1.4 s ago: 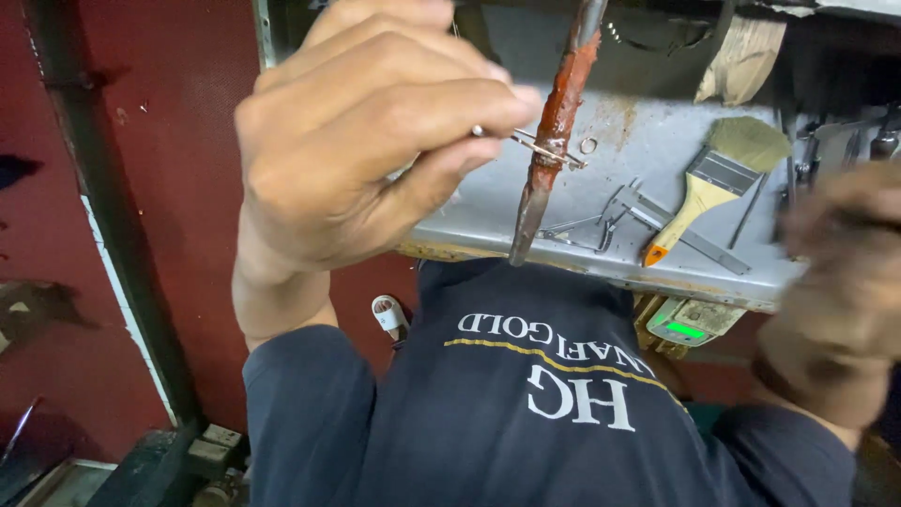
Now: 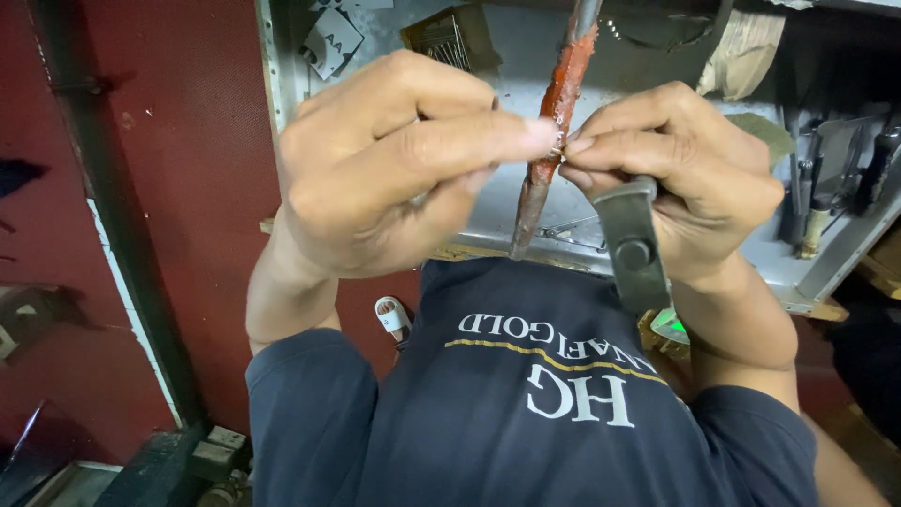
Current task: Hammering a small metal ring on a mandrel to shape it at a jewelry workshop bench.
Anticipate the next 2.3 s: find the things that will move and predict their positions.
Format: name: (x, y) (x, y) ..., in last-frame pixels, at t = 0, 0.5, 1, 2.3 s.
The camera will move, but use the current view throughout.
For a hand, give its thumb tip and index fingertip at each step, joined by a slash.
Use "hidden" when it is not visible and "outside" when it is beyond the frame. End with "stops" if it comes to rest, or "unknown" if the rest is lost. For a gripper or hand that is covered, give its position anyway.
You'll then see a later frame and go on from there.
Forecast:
steel hammer with black handle: (636, 239) (633, 227) (766, 186) (817, 179)
thin metal bangle ring: (559, 146) (571, 148) (586, 149) (601, 157)
small steel punch: (418, 199) (542, 166) (572, 140) (592, 153)
left hand: (489, 151)/(528, 122) (562, 155)/(569, 134) (578, 136)/(594, 121) (609, 141)/(595, 142)
right hand: (563, 157)/(580, 146) (551, 175)/(582, 146) (668, 144)/(676, 137) (712, 148)/(718, 137)

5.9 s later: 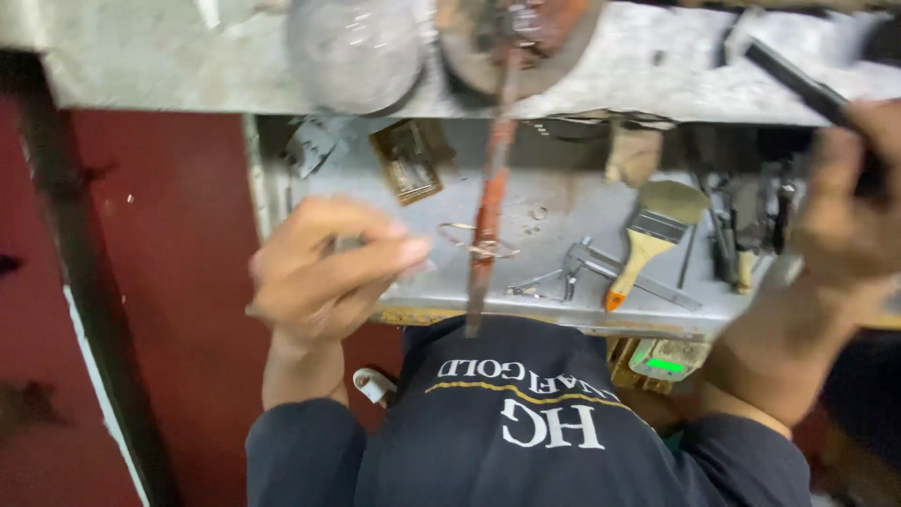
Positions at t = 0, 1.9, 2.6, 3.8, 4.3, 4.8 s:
steel hammer with black handle: (805, 87) (759, 86) stops
thin metal bangle ring: (479, 241) (464, 260) (465, 251) stops
graver with round wooden handle: hidden hidden (577, 291) (528, 307) (558, 284) (555, 281)
left hand: (425, 260)/(417, 246) (452, 261)/(448, 235) (448, 246)/(446, 245) stops
right hand: (842, 135)/(851, 110) (782, 161)/(758, 160) (538, 287)/(585, 268) (507, 287)/(516, 267) (521, 277)/(565, 252) (522, 275)/(558, 253)

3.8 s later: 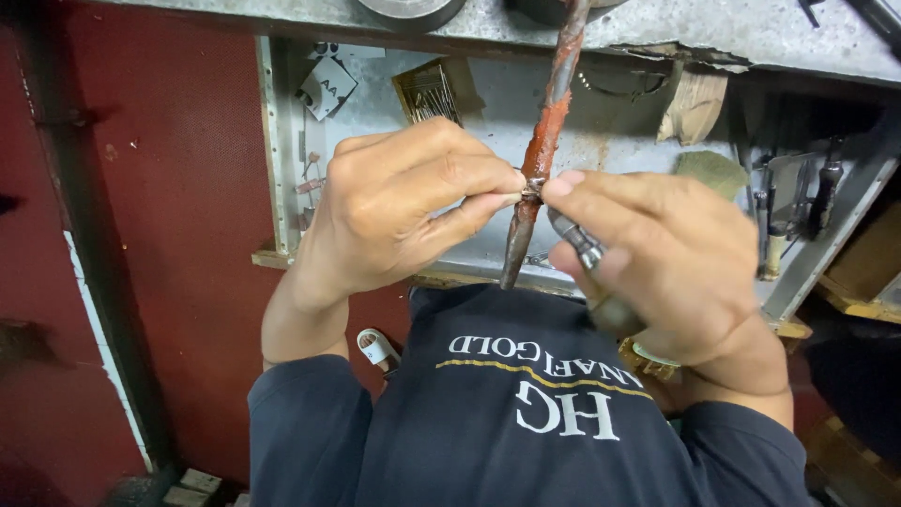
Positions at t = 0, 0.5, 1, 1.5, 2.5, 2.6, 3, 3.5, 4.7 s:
graver with round wooden handle: (591, 261) (641, 231) (637, 229) (643, 226) (633, 236) (636, 235) (637, 234) (633, 235) (639, 226)
right hand: (568, 238)/(581, 216) (592, 225)/(660, 193) (591, 224)/(651, 194) (596, 220)/(667, 191) (583, 231)/(642, 198) (590, 226)/(647, 201) (587, 229)/(640, 194) (572, 224)/(622, 203) (583, 224)/(642, 187)

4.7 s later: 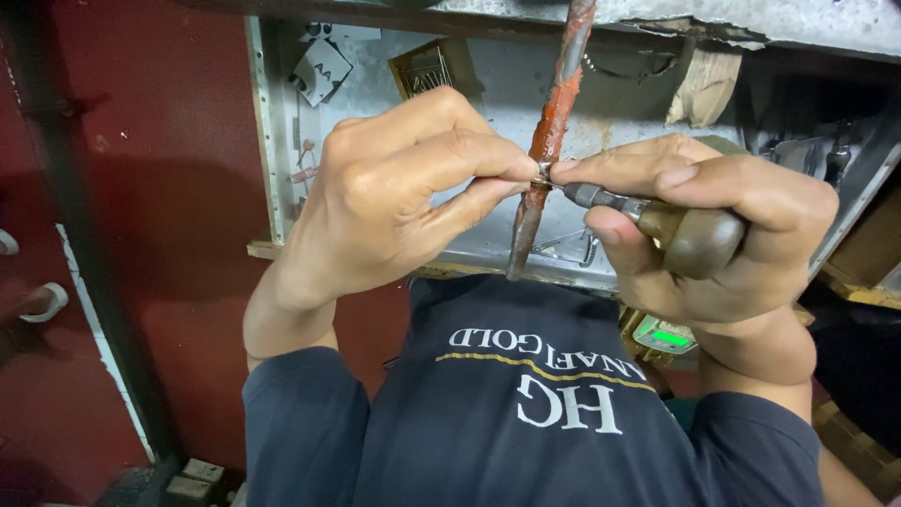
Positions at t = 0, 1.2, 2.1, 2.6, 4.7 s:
thin metal bangle ring: (542, 176) (540, 173) hidden hidden (537, 148)
graver with round wooden handle: (653, 218) (591, 242) (716, 181) (775, 152) (700, 244)
left hand: (523, 177)/(526, 165) (519, 172)/(522, 162) (538, 241)/(545, 214) (528, 218)/(539, 195) (509, 176)/(512, 162)
right hand: (593, 216)/(660, 178) (561, 226)/(586, 231) (631, 289)/(618, 287) (787, 138)/(781, 139) (662, 254)/(745, 211)

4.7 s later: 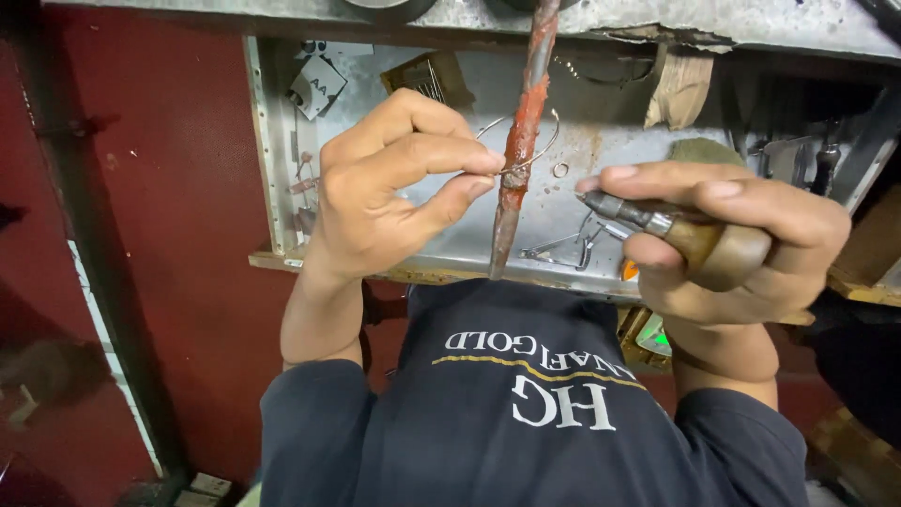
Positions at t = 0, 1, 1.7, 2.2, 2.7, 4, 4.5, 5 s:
thin metal bangle ring: (515, 142) (519, 164) (511, 148) (524, 163) (522, 156) (509, 154) (501, 148) (516, 159)
graver with round wooden handle: (676, 231) (634, 214) (617, 210) (653, 215) (638, 218) (634, 229) (605, 216) (631, 211)
right hand: (640, 242)/(717, 196) (595, 224)/(648, 174) (581, 219)/(629, 172) (619, 219)/(665, 174) (604, 226)/(652, 181) (600, 228)/(647, 199) (568, 216)/(617, 197) (589, 212)/(640, 183)

